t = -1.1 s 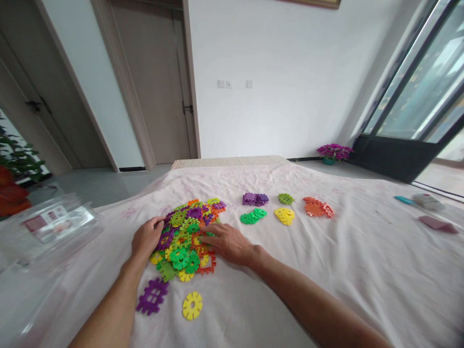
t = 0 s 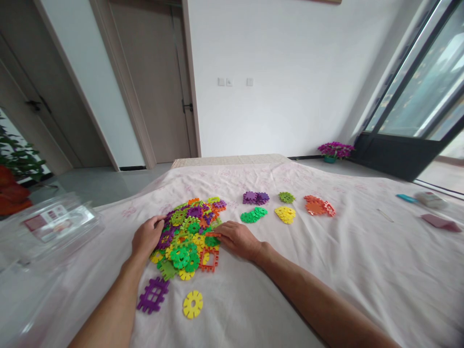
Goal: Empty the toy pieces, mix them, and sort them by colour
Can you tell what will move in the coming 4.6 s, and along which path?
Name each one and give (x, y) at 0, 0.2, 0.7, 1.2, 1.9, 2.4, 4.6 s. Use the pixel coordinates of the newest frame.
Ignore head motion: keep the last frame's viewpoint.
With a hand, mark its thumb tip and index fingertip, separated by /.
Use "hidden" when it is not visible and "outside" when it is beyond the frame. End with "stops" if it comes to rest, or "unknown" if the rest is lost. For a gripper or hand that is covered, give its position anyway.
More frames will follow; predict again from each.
orange square toy piece: (212, 233) (229, 213) (307, 199) hidden hidden hidden hidden
orange square toy piece: (209, 259) (209, 259) (209, 259) (209, 259) (209, 259) (209, 259) (218, 241)
heap of mixed-colour toy pieces: (187, 239) (187, 239) (187, 239) (187, 239) (190, 239) (193, 229) (193, 227)
left hand: (163, 221)/(165, 218) (163, 221)/(165, 218) (163, 221)/(165, 218) (166, 219)/(168, 216) (184, 312)/(172, 248) (212, 248)/(191, 223) (167, 222)/(168, 213)
right hand: (218, 238)/(211, 237) (235, 214)/(232, 208) (312, 201)/(311, 197) (299, 196)/(294, 187) (227, 245)/(222, 231) (228, 244)/(223, 232) (229, 241)/(219, 232)

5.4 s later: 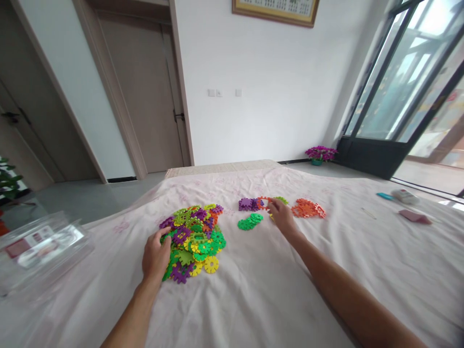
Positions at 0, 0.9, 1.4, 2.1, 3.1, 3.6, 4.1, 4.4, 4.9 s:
orange square toy piece: (263, 203) (299, 209) hidden hidden hidden hidden hidden hidden hidden
green round toy piece: hidden hidden hidden hidden (217, 236) (217, 236) (218, 237) (234, 225) (256, 218)
left hand: (168, 236)/(169, 229) (168, 236)/(169, 228) (168, 234)/(171, 228) (167, 236)/(170, 229) (168, 235)/(171, 228) (158, 235)/(159, 228) (162, 234)/(163, 228) stops
right hand: (270, 204)/(268, 201) (301, 207)/(297, 203) (270, 220)/(269, 213) (284, 209)/(284, 213) (280, 204)/(279, 206) (233, 234)/(222, 226) (225, 243)/(221, 244) (239, 225)/(238, 227) (256, 215)/(256, 218)

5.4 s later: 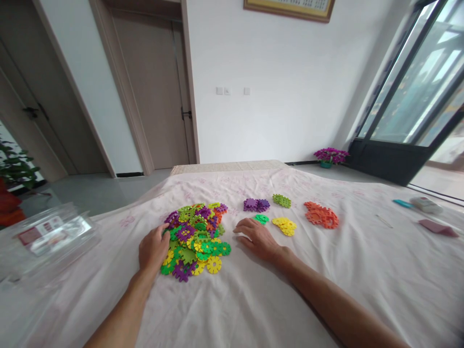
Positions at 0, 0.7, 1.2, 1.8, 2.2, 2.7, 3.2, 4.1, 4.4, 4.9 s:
green round toy piece: (225, 248) (228, 244) (261, 221) hidden hidden hidden hidden hidden hidden hidden
green round toy piece: hidden hidden (216, 249) (216, 249) (216, 249) (216, 249) (214, 249) (261, 222) hidden hidden
right hand: (239, 237)/(234, 235) (232, 245)/(233, 243) (259, 218)/(260, 221) (252, 223)/(249, 224) (227, 253)/(217, 242) (222, 263)/(215, 247) (222, 255)/(218, 254) (259, 217)/(263, 222) (244, 231)/(247, 234) (226, 262)/(221, 250)

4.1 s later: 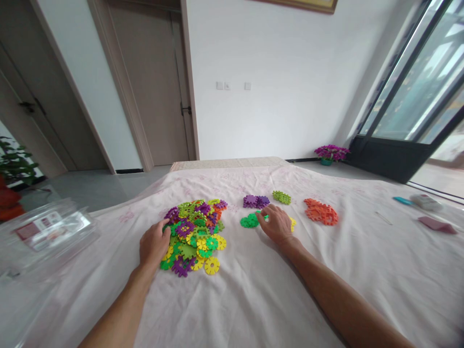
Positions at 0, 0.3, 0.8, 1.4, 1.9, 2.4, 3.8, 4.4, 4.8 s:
yellow round toy piece: (220, 244) (220, 244) (224, 248) (236, 232) (280, 215) (273, 216) hidden hidden hidden
green round toy piece: (212, 244) (212, 244) (212, 244) (212, 244) (212, 244) (212, 244) (212, 244) (227, 239) (260, 220)
right hand: (258, 214)/(262, 218) (243, 227)/(246, 230) (225, 257)/(220, 245) (239, 227)/(240, 234) (285, 208)/(285, 215) (273, 214)/(272, 212) (239, 233)/(233, 231) (230, 238)/(229, 241) (256, 217)/(257, 220)

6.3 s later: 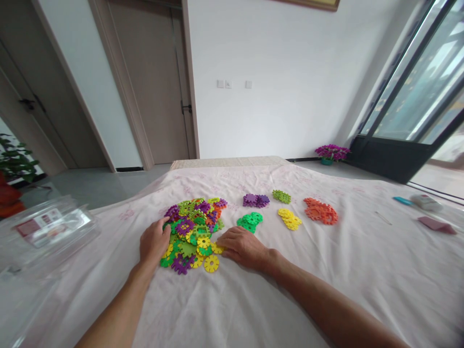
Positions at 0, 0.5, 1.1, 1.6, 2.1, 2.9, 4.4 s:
yellow round toy piece: (211, 263) (211, 263) (211, 263) (211, 263) (211, 263) (212, 264) (278, 214)
yellow round toy piece: (217, 248) (237, 223) (283, 214) (281, 212) (281, 214) hidden hidden
right hand: (221, 255)/(216, 248) (242, 221)/(241, 226) (285, 207)/(288, 213) (282, 214)/(280, 211) (278, 214)/(278, 212) (217, 275)/(212, 261) (277, 212)/(275, 210)

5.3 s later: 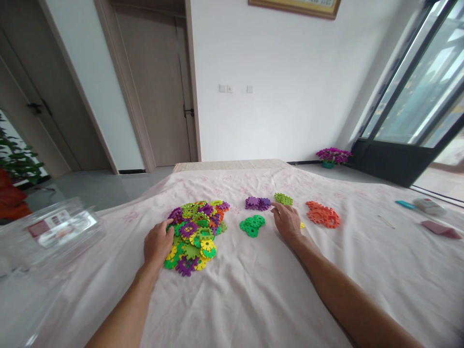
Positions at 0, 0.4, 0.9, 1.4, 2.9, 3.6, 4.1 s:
lime green gear toy piece: (222, 227) (222, 227) (221, 227) (230, 217) (282, 198) stops
right hand: (275, 209)/(270, 205) (247, 213)/(243, 212) (218, 231)/(223, 223) (234, 216)/(232, 211) (239, 222)/(231, 221) (221, 240)/(217, 236) (219, 245)/(221, 242)

